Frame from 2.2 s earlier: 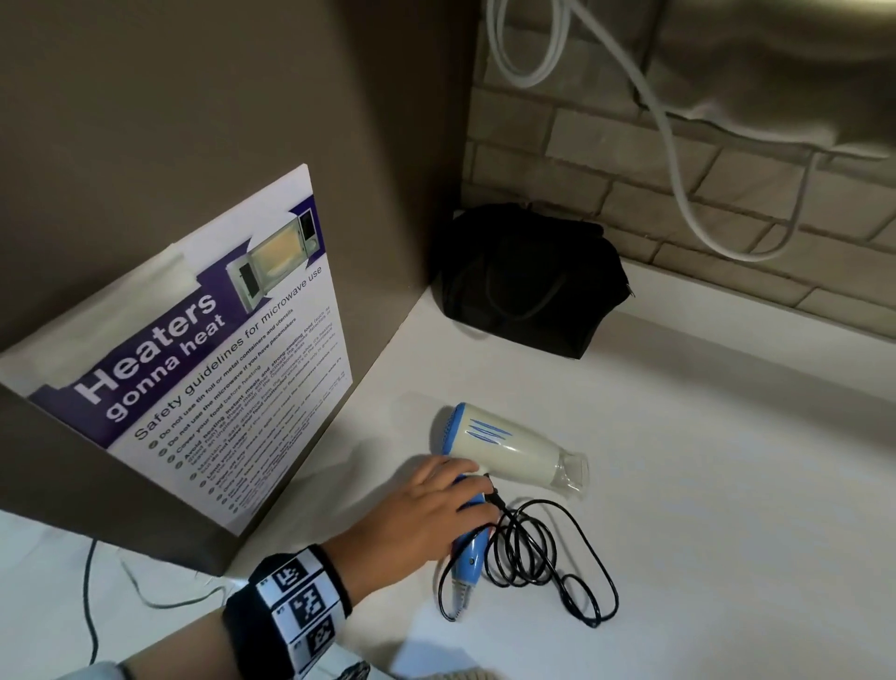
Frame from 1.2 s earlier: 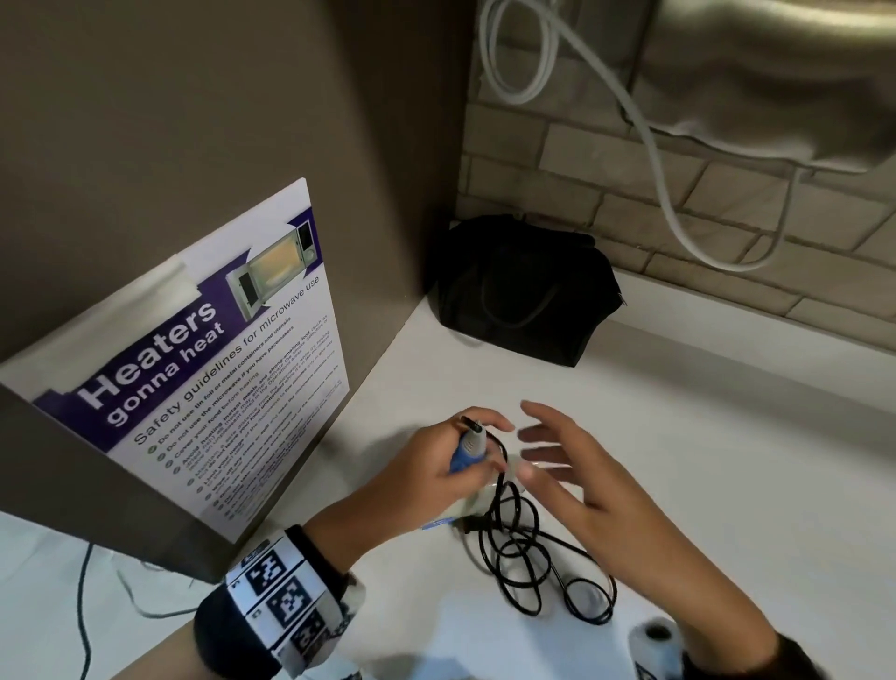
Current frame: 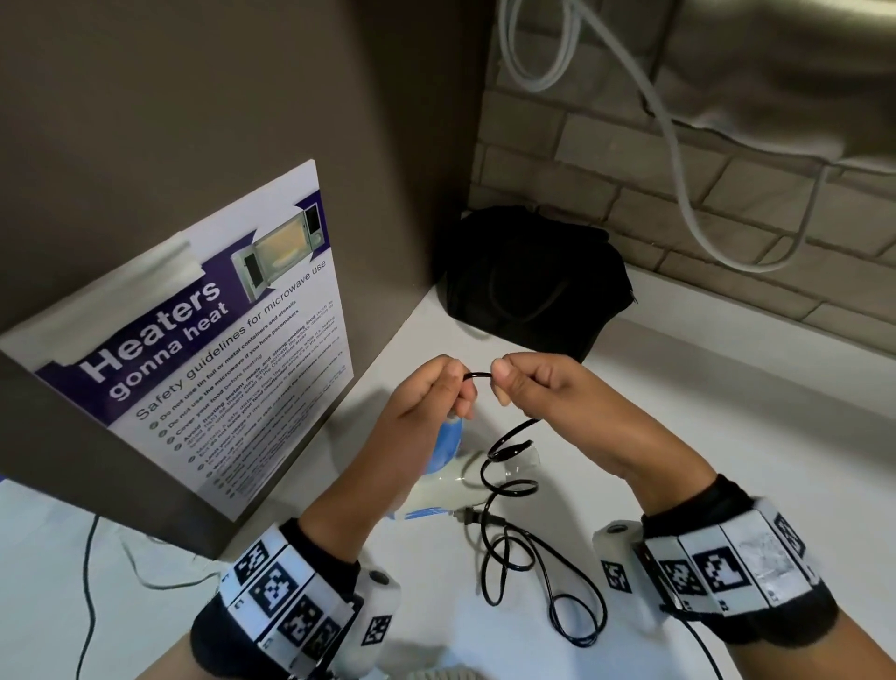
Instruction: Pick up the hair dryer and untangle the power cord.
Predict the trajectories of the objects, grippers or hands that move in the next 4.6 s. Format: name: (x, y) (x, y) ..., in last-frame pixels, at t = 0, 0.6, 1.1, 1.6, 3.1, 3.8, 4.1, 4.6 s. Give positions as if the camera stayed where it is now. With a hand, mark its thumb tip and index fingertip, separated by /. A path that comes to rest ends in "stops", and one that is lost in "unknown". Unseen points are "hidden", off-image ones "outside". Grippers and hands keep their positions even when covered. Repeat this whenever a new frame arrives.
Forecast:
white and blue hair dryer: (448, 480) (441, 505) (453, 505) (458, 515) (473, 514) stops
black power cord: (510, 516) (541, 492) (546, 476) (561, 474) (527, 473) (545, 457) (550, 450) (521, 463)
left hand: (451, 364)/(460, 408) (403, 341)/(397, 370) (356, 368)/(363, 384) (365, 400)/(383, 408) (390, 346)/(415, 370) (365, 386)/(361, 390) (375, 385)/(377, 400) (394, 376)/(413, 403)
right hand: (492, 362)/(507, 407) (521, 387)/(521, 421) (526, 405)/(526, 435) (525, 390)/(528, 423) (489, 445)/(468, 438) (550, 365)/(544, 397) (540, 360)/(536, 391) (457, 362)/(431, 354)

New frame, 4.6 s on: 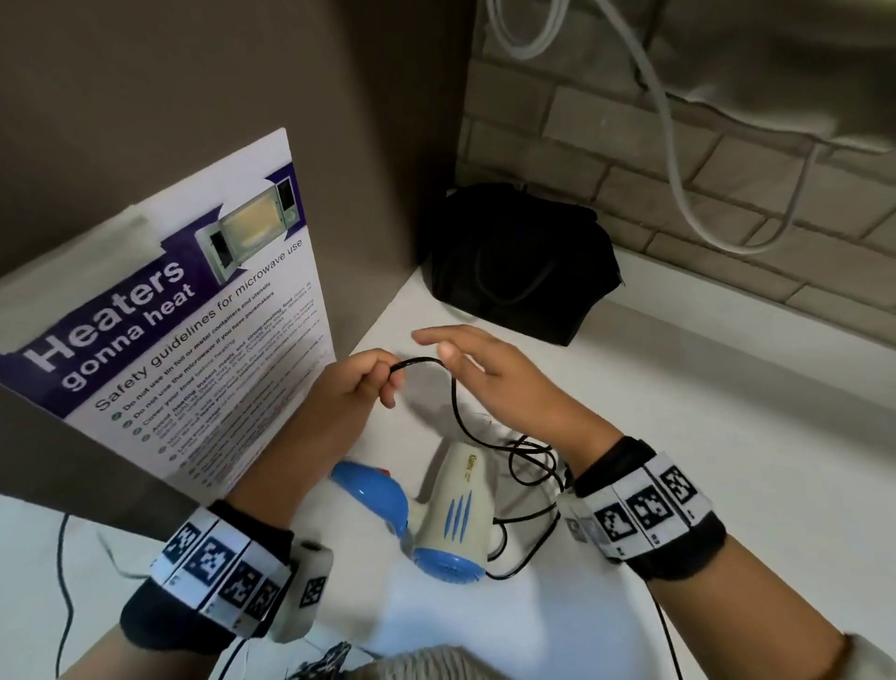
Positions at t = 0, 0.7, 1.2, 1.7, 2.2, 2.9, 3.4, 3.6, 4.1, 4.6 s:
black power cord: (507, 446) (481, 373) (483, 346) (414, 325) (497, 342) (486, 358) (470, 347) (448, 323) (433, 309) (422, 314)
left hand: (377, 361)/(396, 388) (330, 370)/(330, 372) (327, 360)/(353, 366) (478, 381)/(502, 340) (425, 347)/(454, 355) (417, 339)/(433, 358) (369, 323)/(390, 341) (336, 319)/(349, 315) (281, 308)/(281, 297) (294, 320)/(291, 312)
right hand: (442, 346)/(415, 338) (492, 376)/(498, 398) (536, 365)/(531, 393) (497, 369)/(501, 393) (546, 312)/(507, 330) (486, 350)/(497, 390) (487, 371)/(494, 393) (503, 370)/(506, 393) (508, 375)/(512, 392) (536, 355)/(535, 379)

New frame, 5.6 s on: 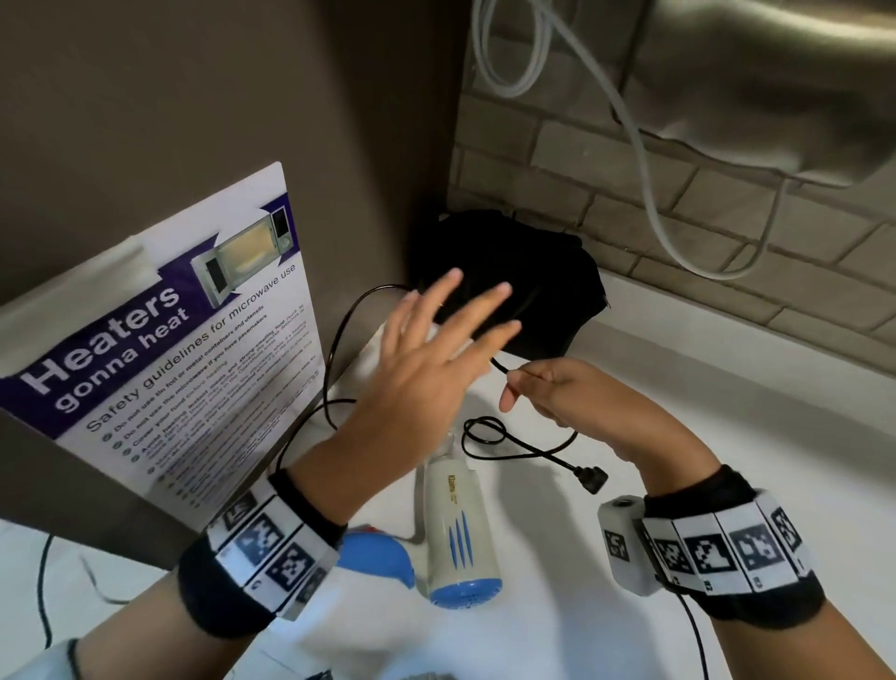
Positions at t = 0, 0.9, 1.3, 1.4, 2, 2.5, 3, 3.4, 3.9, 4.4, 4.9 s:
black power cord: (490, 421) (503, 353) (473, 330) (472, 327) (440, 313) (419, 311) (417, 320) (429, 323) (473, 406) (475, 361) (489, 358)
left hand: (470, 364)/(506, 323) (452, 295)/(465, 329) (402, 236)/(427, 279) (390, 237)/(417, 280) (362, 288)/(384, 317) (320, 264)/(353, 284) (319, 276)/(350, 301) (340, 347)/(352, 340) (456, 384)/(489, 363) (408, 352)/(427, 363) (406, 369)/(457, 354)
right hand: (511, 367)/(504, 407) (503, 362)/(502, 400) (502, 380)/(505, 413) (504, 375)/(504, 405) (490, 338)/(471, 356) (486, 358)/(487, 384) (497, 376)/(492, 393) (530, 364)/(526, 384) (493, 370)/(489, 381) (544, 355)/(535, 365) (556, 346)/(543, 370)

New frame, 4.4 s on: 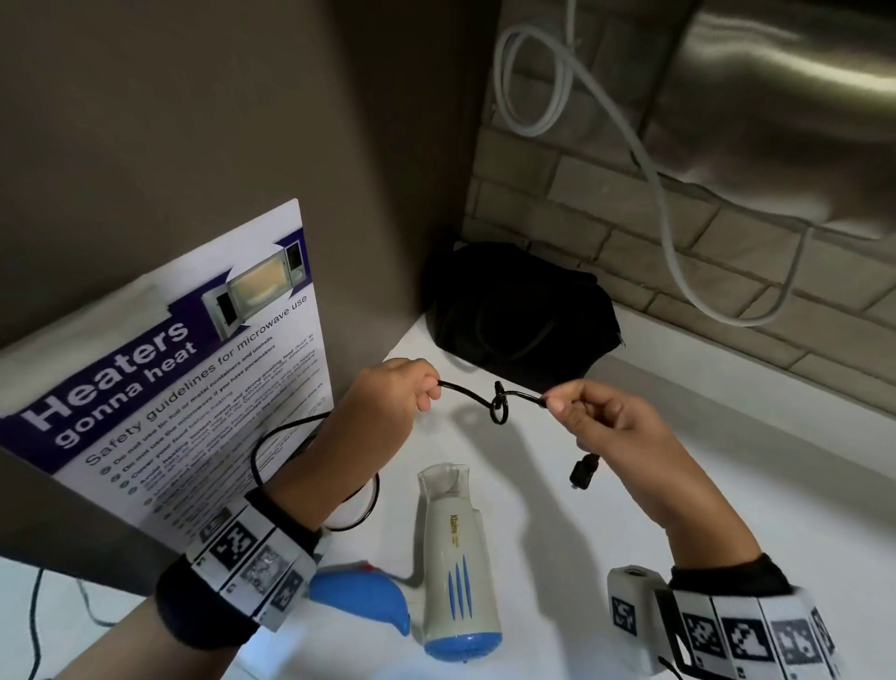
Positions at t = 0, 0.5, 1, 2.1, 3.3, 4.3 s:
black power cord: (483, 401) (498, 397) (497, 380) (474, 357) (482, 385) (483, 400)
left hand: (415, 387)/(434, 399) (412, 404)/(465, 391) (436, 363)/(452, 387) (448, 349)/(467, 342) (464, 382)/(478, 335) (479, 400)/(493, 371)
right hand: (554, 400)/(544, 410) (567, 389)/(553, 414) (559, 391)/(552, 422) (549, 415)/(535, 425) (496, 408)/(516, 400) (493, 407)/(518, 409)

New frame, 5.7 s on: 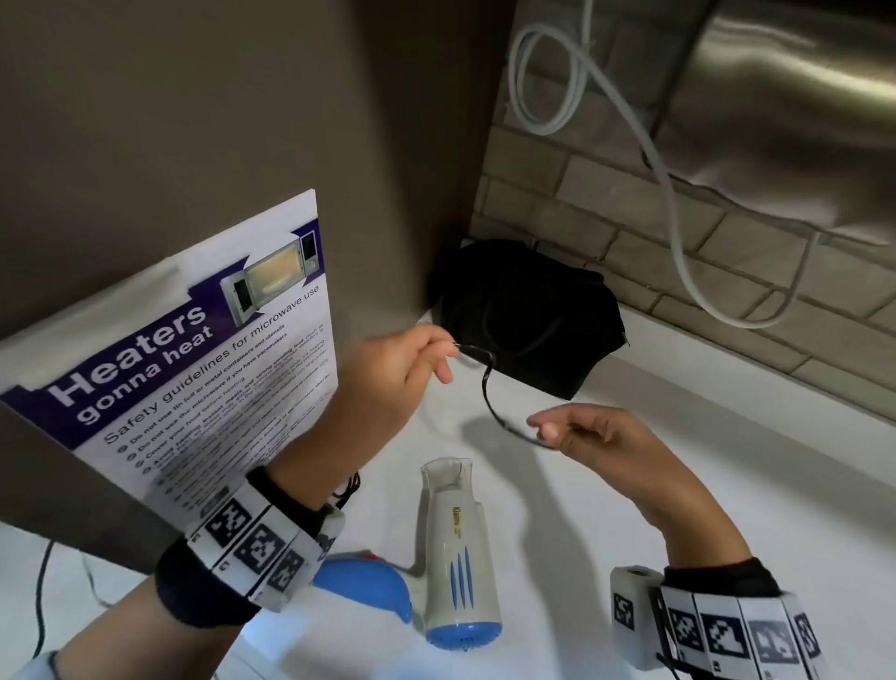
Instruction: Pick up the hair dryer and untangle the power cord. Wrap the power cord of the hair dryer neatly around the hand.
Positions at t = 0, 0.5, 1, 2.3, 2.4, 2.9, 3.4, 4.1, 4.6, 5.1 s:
white and blue hair dryer: (454, 565) (454, 565) (454, 565) (454, 565) (454, 565) (454, 565) (454, 565) (430, 563) (446, 542) (421, 553)
black power cord: (487, 379) (489, 378) (471, 375) (517, 406) (517, 407) (505, 396) (463, 386) (470, 380) (469, 380) (430, 370)
left hand: (439, 339)/(452, 354) (448, 346)/(471, 359) (384, 303)/(411, 314) (417, 400)/(427, 405) (423, 404)/(428, 402) (429, 399)/(436, 392) (368, 430)/(387, 425) (377, 412)/(389, 424) (424, 411)/(390, 436) (432, 373)/(458, 392)
right hand: (542, 426)/(529, 424) (499, 362)/(487, 406) (543, 435)/(553, 470) (640, 472)/(648, 461) (641, 473)/(648, 458) (609, 461)/(622, 434) (404, 537)/(387, 502) (386, 540)/(376, 492) (422, 498)/(440, 458) (486, 417)/(484, 439)

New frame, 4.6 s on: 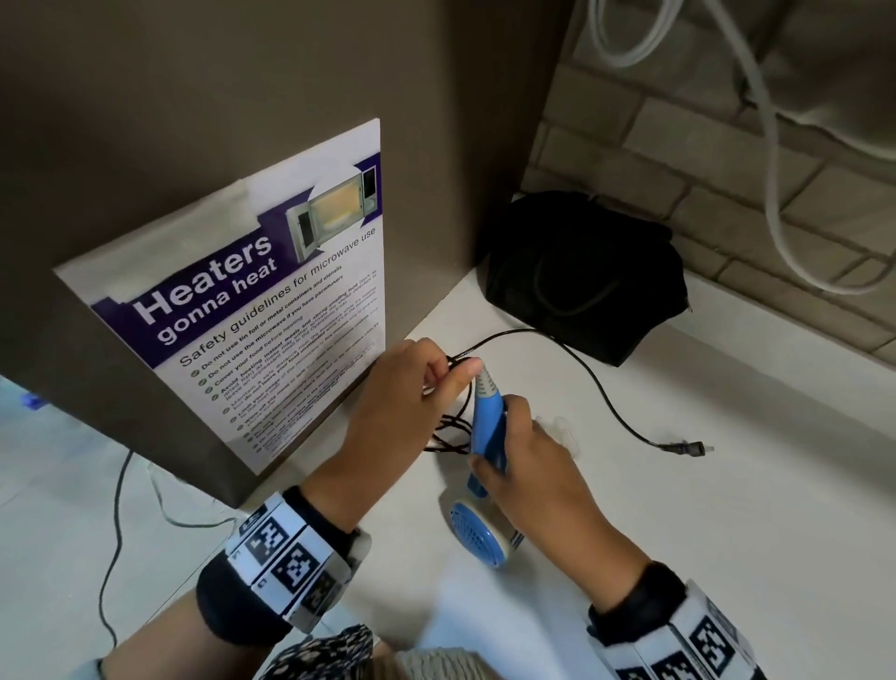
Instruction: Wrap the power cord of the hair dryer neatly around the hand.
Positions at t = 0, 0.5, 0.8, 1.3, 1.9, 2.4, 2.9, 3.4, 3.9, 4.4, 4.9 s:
white and blue hair dryer: (493, 491) (475, 495) (480, 486) (461, 482) (449, 430) (451, 420) (458, 428) (438, 413) (448, 421) (444, 427) (438, 416)
black power cord: (525, 332) (487, 319) (523, 351) (524, 392) (529, 405) (530, 413) (483, 411) (524, 394) (550, 377) (553, 310) (543, 378)
left hand: (478, 361)/(441, 384) (489, 321)/(514, 343) (536, 313)/(546, 362) (498, 296)/(531, 312) (472, 244)/(512, 247) (473, 245)/(495, 221) (530, 274)/(575, 307) (460, 245)/(497, 229) (482, 259)/(517, 232) (503, 274)/(545, 313) (490, 274)/(532, 299)
right hand: (469, 448)/(489, 411) (543, 370)/(537, 393) (548, 298)/(502, 298) (543, 324)/(508, 325) (520, 461)/(508, 422) (545, 518)/(525, 462) (520, 363)/(536, 262) (510, 392)/(487, 403) (581, 424)/(556, 418) (553, 208)/(545, 231) (506, 343)/(511, 366)

